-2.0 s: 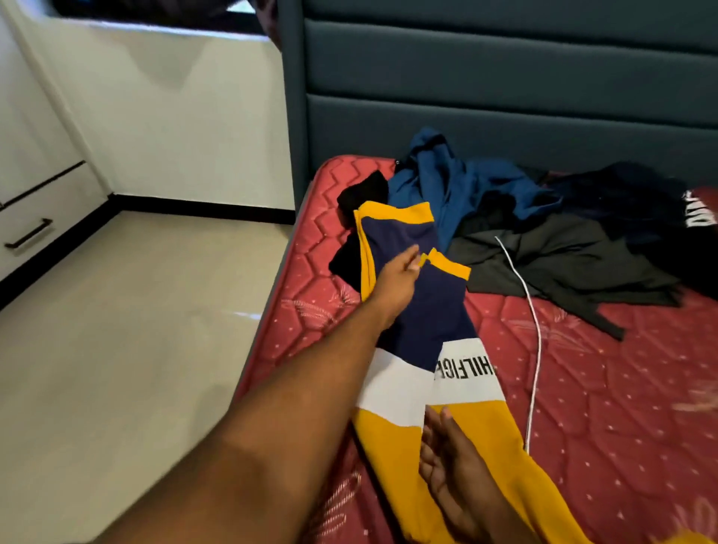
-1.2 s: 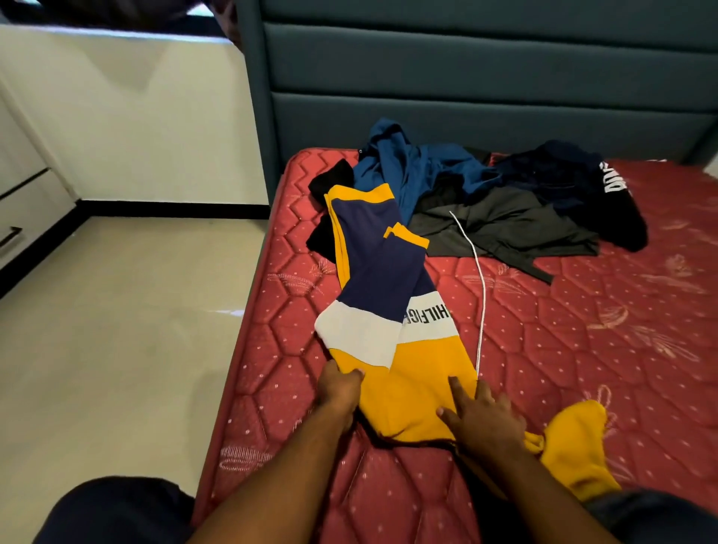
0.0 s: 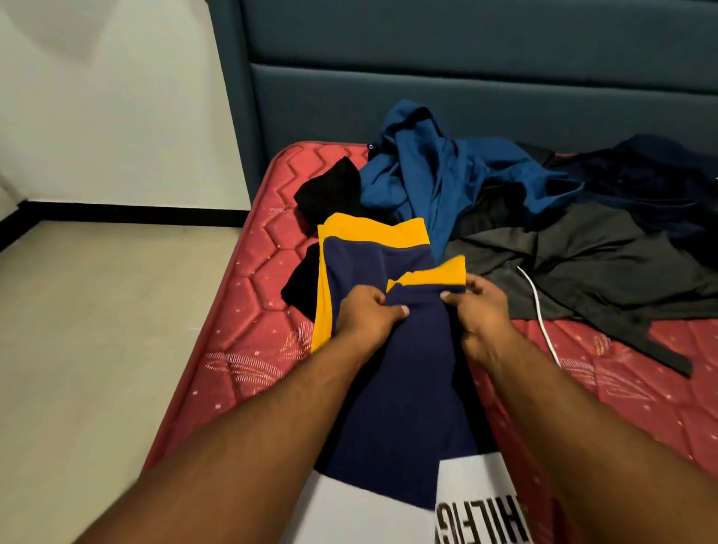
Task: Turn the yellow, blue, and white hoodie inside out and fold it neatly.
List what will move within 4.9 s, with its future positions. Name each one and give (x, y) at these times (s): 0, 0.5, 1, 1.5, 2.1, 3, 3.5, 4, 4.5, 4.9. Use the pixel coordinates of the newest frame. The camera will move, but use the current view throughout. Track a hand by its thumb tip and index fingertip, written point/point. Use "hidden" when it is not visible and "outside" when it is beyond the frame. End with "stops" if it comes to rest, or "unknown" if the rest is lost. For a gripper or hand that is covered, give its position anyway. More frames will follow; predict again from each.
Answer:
yellow, blue and white hoodie: (398, 437) (394, 440) (411, 530) outside outside (403, 452) outside outside outside outside
left hand: (406, 308)/(386, 314) (347, 376)/(335, 371) outside/(322, 540) outside outside outside/(313, 503) outside/(363, 510) (408, 366)/(403, 339) outside/(401, 479) outside
right hand: (438, 300)/(440, 279) (429, 378)/(439, 346) outside outside unknown

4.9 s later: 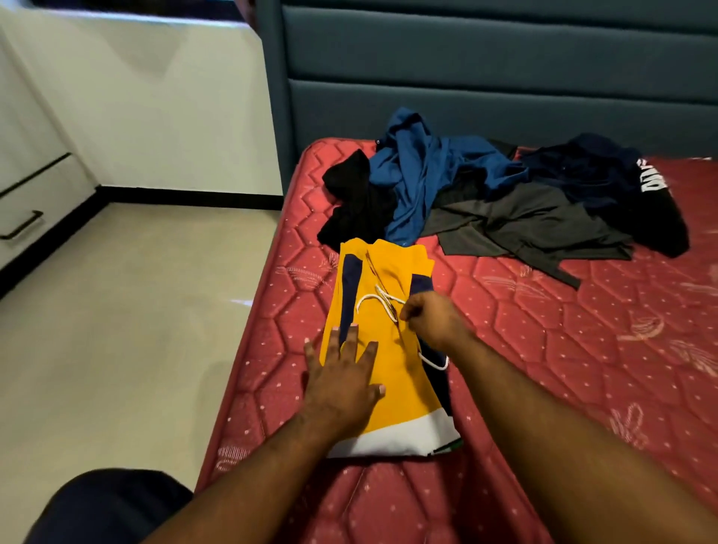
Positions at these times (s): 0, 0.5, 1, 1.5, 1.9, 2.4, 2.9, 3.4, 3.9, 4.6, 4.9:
yellow, blue and white hoodie: (387, 353) (381, 349) (380, 345) (391, 412) (387, 367) (386, 375) (389, 380) (391, 403) (388, 402) (534, 293) (621, 336)
left hand: (384, 380)/(374, 332) (379, 471)/(372, 430) (336, 465)/(357, 437) (335, 422)/(374, 417) (352, 283)/(363, 272) (382, 311)/(373, 301) (369, 332)/(363, 308) (359, 442)/(373, 396) (364, 451)/(383, 406) (556, 289)/(541, 254) (651, 321)/(633, 293)
right hand: (416, 325)/(401, 324) (445, 404)/(420, 358) (432, 451)/(413, 427) (460, 432)/(456, 445) (438, 292)/(422, 292) (386, 307)/(389, 310) (402, 338)/(407, 308) (428, 446)/(424, 437) (406, 463)/(406, 411) (578, 285)/(559, 288) (673, 322)/(646, 329)

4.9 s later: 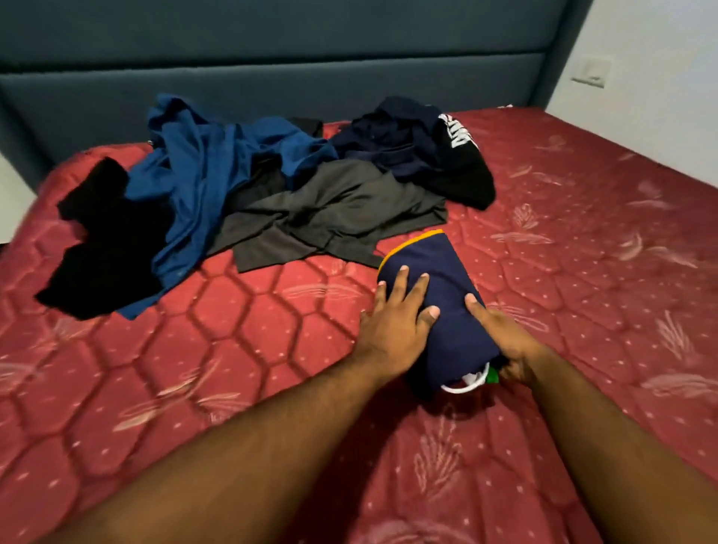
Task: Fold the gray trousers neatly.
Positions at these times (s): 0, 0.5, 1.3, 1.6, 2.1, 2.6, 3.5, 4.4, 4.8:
yellow, blue and white hoodie: (443, 312) (501, 326) (503, 307) stops
gray trousers: (331, 213) (331, 213) (331, 213) (330, 208) (261, 282) (77, 476) outside outside outside
left hand: (438, 306)/(423, 273) (515, 328)/(488, 286) (331, 287)/(322, 248) (298, 247)/(297, 228) (205, 377)/(201, 381) outside/(32, 526) outside outside outside
right hand: (464, 296)/(447, 308) (528, 285)/(536, 275) (373, 274)/(378, 272) (331, 251)/(328, 225) (242, 365)/(249, 362) outside (169, 439)/(168, 429) (149, 353)/(160, 360) (59, 385)/(70, 376)

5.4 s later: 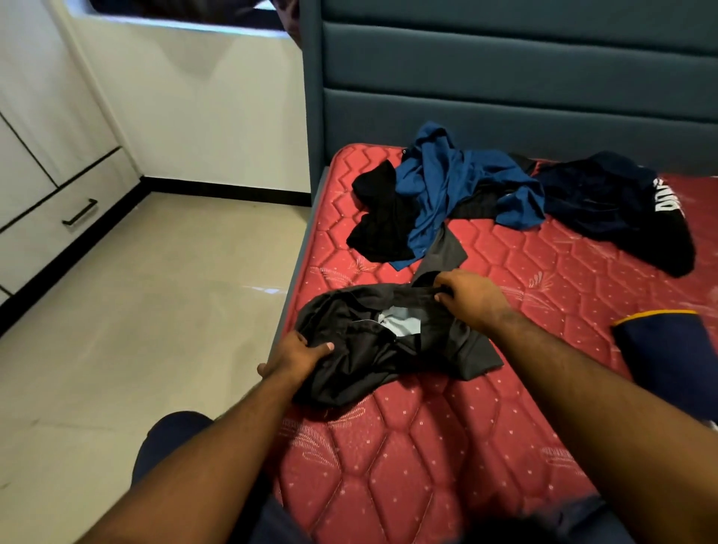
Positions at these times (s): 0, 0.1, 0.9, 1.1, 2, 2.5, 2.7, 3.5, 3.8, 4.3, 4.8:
gray trousers: (387, 334) (388, 334) (412, 335) (417, 336) (418, 341) (419, 340) (421, 340) (426, 323) (419, 329) (425, 342) (445, 282)
left hand: (335, 341)/(309, 350) (342, 351)/(314, 359) (410, 374)/(389, 341) (405, 392)/(375, 365) (401, 417)/(409, 381) (396, 408)/(390, 390) (382, 416)/(398, 397) (421, 352)/(407, 343) (403, 316)/(374, 335) (364, 342)/(367, 307) (384, 201)/(360, 200)
right hand: (439, 294)/(439, 287) (439, 292)/(436, 285) (441, 321)/(442, 304) (431, 366)/(439, 361) (423, 416)/(421, 403) (438, 415)/(429, 402) (438, 412)/(432, 402) (426, 368)/(431, 349) (493, 298)/(491, 292) (512, 335)/(495, 323) (565, 190)/(575, 176)

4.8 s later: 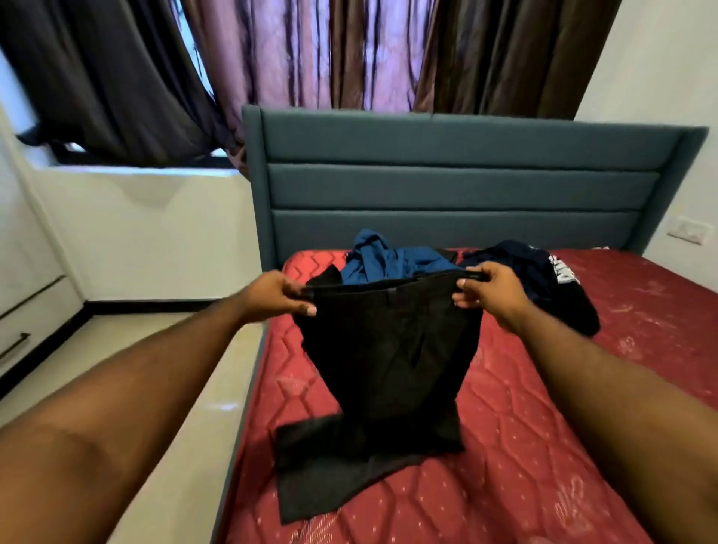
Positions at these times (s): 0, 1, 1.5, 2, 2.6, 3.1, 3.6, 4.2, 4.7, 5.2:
gray trousers: (384, 376) (380, 176) outside (385, 213) (394, 33) (377, 478) (379, 439) (383, 398) (380, 441) (381, 487)
left hand: (319, 314)/(301, 313) outside outside (297, 44)/(292, 50) outside outside (325, 430)/(328, 426) (358, 363)/(350, 365) (347, 383)/(340, 360) (342, 363)/(346, 351)
right hand: (462, 286)/(466, 276) outside outside (497, 85)/(486, 86) outside outside (411, 452)/(421, 459) (410, 371)/(414, 370) (430, 383)/(429, 373) (441, 372)/(440, 361)

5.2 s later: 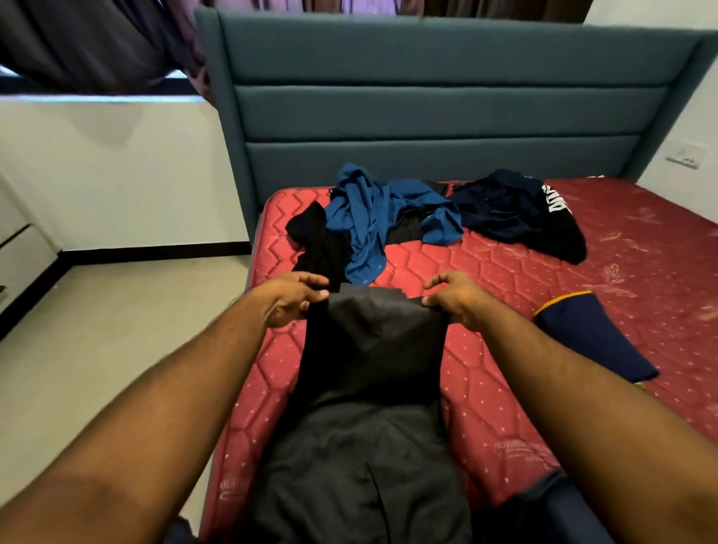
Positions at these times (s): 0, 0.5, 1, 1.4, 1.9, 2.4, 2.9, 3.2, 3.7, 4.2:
gray trousers: (368, 409) (367, 391) (363, 406) (363, 411) (364, 438) (369, 429) (371, 433) (368, 425) stops
left hand: (325, 297)/(329, 285) (320, 257)/(311, 250) (316, 282)/(305, 270) (312, 294)/(306, 268) (319, 352)/(311, 327) (318, 376)/(315, 348) (325, 400)/(317, 353) (324, 348)/(319, 327) (323, 341)/(322, 326) (323, 335)/(320, 337)
right hand: (426, 302)/(425, 290) (451, 269)/(441, 257) (430, 292)/(434, 271) (434, 290)/(424, 280) (421, 329)/(417, 313) (422, 348)/(423, 330) (424, 351)/(430, 348) (426, 308)/(432, 304) (430, 316)/(410, 310) (421, 313)/(426, 292)

